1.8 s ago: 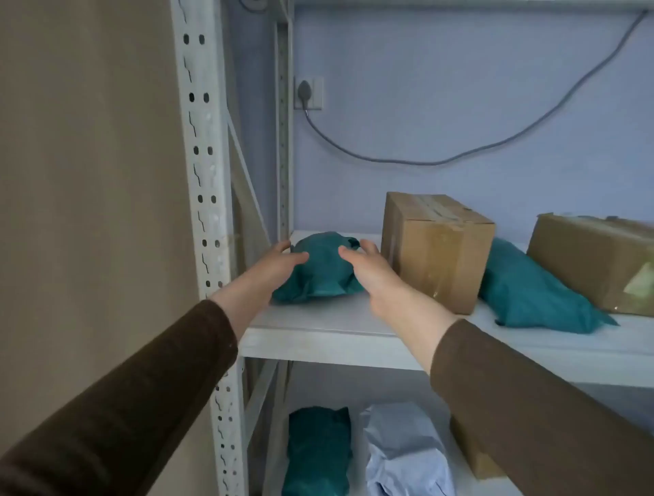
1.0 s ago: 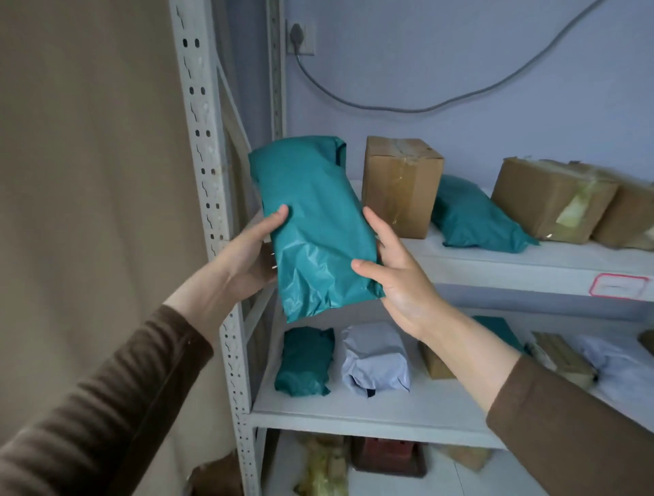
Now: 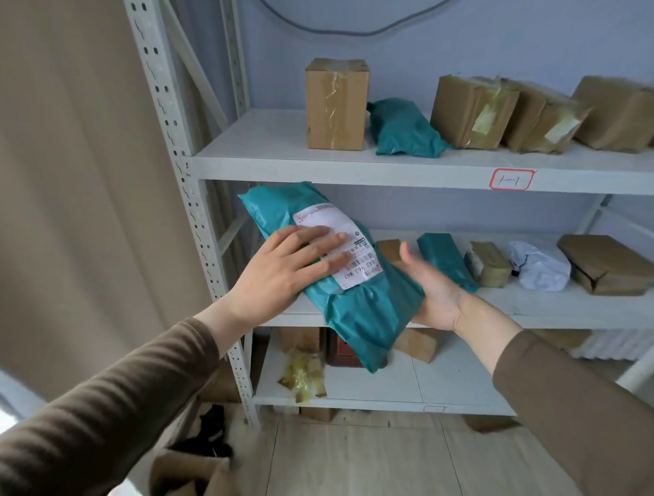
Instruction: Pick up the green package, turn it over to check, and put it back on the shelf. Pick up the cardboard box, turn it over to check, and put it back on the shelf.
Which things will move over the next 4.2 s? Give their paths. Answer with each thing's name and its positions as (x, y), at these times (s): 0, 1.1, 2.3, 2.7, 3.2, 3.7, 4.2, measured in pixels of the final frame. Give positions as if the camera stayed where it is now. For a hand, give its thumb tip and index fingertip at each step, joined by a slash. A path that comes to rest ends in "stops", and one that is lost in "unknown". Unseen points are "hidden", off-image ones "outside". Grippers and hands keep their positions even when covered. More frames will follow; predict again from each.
small green mailer package: (337, 271) (256, 108) (257, 120) stops
large cardboard box: (337, 104) (337, 104) (334, 87) (371, 68) (446, 203) (419, 207) (385, 217)
left hand: (322, 266)/(343, 246) (236, 131)/(228, 123) (319, 68)/(325, 76) (326, 118)/(326, 92) (446, 230)/(459, 181) (397, 262)/(386, 230) (362, 250)/(369, 239)
right hand: (392, 242)/(354, 268) (277, 128)/(275, 122) (352, 70)/(351, 83) (401, 129)/(411, 108) (519, 247)/(477, 236) (447, 287)/(462, 239) (440, 262)/(449, 222)

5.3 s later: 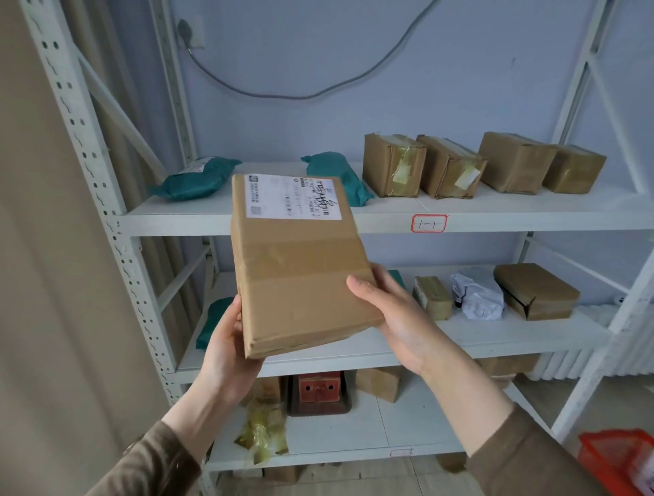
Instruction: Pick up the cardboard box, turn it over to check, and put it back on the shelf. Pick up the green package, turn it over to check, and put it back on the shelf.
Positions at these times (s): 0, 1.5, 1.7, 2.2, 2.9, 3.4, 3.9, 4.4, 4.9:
large cardboard box: (301, 262) (269, 160) (271, 167) (266, 166) stops
long green mailer package: (339, 174) (339, 174) (339, 174) (339, 174) (345, 182) (363, 235) (401, 281) (404, 333) (393, 280)
left hand: (245, 304)/(270, 294) (243, 139)/(241, 149) (243, 138)/(235, 151) (309, 125)/(304, 107) (342, 180)/(328, 171) (351, 242)/(351, 242) (378, 325)/(366, 294) (353, 323)/(372, 309) (367, 296)/(352, 280)
right hand: (340, 280)/(341, 263) (289, 146)/(299, 154) (285, 149)/(300, 157) (341, 146)/(354, 139) (351, 166)/(348, 177) (380, 254)/(376, 234) (437, 293)/(402, 306) (455, 314)/(418, 325) (410, 317)/(418, 282)

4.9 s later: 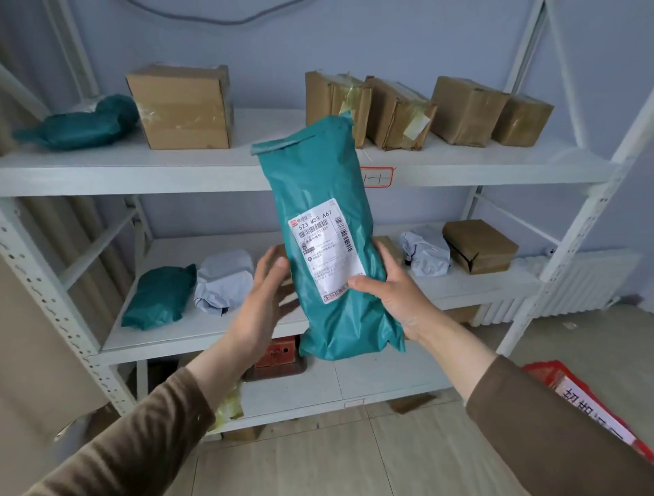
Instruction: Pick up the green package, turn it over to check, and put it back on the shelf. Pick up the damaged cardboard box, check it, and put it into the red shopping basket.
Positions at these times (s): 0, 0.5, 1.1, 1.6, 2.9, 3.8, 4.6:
long green mailer package: (327, 240) (334, 176) (290, 122) stops
damaged cardboard box with yellow tape and handwritten label: (338, 103) (338, 103) (338, 103) (338, 103) (443, 209) (449, 236) (452, 242)
left hand: (293, 261)/(282, 242) (337, 219)/(306, 181) (288, 124)/(275, 116) (299, 89)/(282, 64) (422, 226)/(417, 208) (455, 248)/(437, 240) (496, 272)/(423, 229)
right hand: (345, 281)/(356, 242) (353, 195)/(352, 171) (314, 138)/(316, 109) (348, 99)/(345, 89) (484, 244)/(482, 212) (510, 242)/(489, 239) (500, 267)/(496, 240)

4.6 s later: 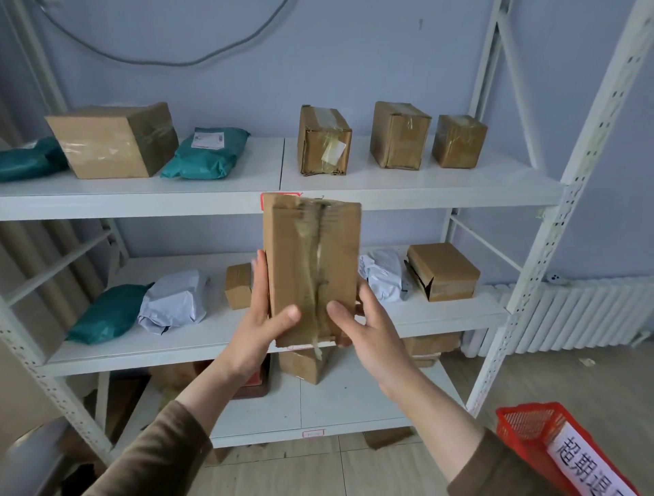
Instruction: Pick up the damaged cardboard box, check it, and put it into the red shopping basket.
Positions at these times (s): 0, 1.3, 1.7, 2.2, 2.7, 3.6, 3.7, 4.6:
damaged cardboard box with yellow tape and handwritten label: (312, 270) (401, 285) (487, 315) (651, 389) outside (616, 420) (600, 426) (533, 455)
left hand: (303, 303)/(278, 256) (371, 297)/(382, 297) (461, 318)/(467, 321) (619, 388)/(615, 393) outside (624, 435)/(600, 438) (610, 441)/(590, 450) (535, 471)/(536, 482)
right hand: (327, 298)/(333, 269) (428, 319)/(424, 304) (501, 361)/(508, 344) outside outside (642, 435)/(633, 437) (624, 439)/(615, 442) (551, 476)/(545, 471)

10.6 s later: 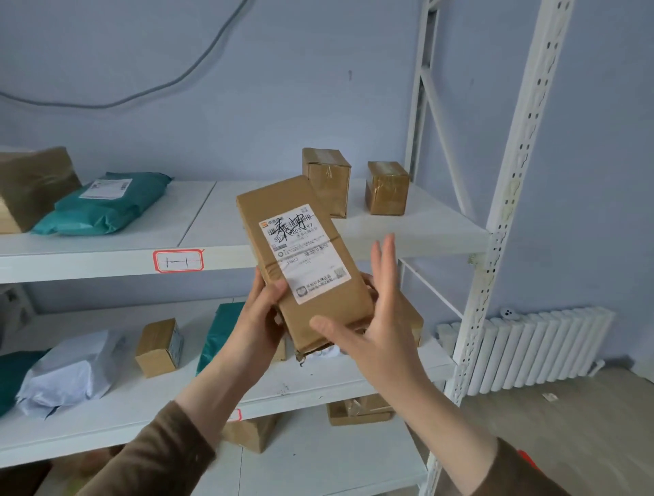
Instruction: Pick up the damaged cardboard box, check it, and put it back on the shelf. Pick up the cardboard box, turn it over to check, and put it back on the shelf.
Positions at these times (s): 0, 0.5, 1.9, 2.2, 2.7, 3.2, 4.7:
damaged cardboard box with torn edges and white patch: (305, 265) (264, 223) (190, 191) stops
medium plain cardboard box: (327, 179) (327, 179) (327, 179) (322, 182) (328, 168) (370, 221) (335, 234)
left hand: (298, 282)/(294, 259) (227, 212)/(236, 216) (268, 141)/(260, 131) (304, 154)/(305, 163) (296, 180)/(303, 164) (339, 234)/(342, 197) (295, 265)/(321, 256)
right hand: (314, 320)/(389, 234) (293, 232)/(285, 237) (289, 147)/(295, 139) (340, 158)/(354, 169) (337, 179)/(349, 175) (439, 225)/(387, 233) (377, 277)/(428, 208)

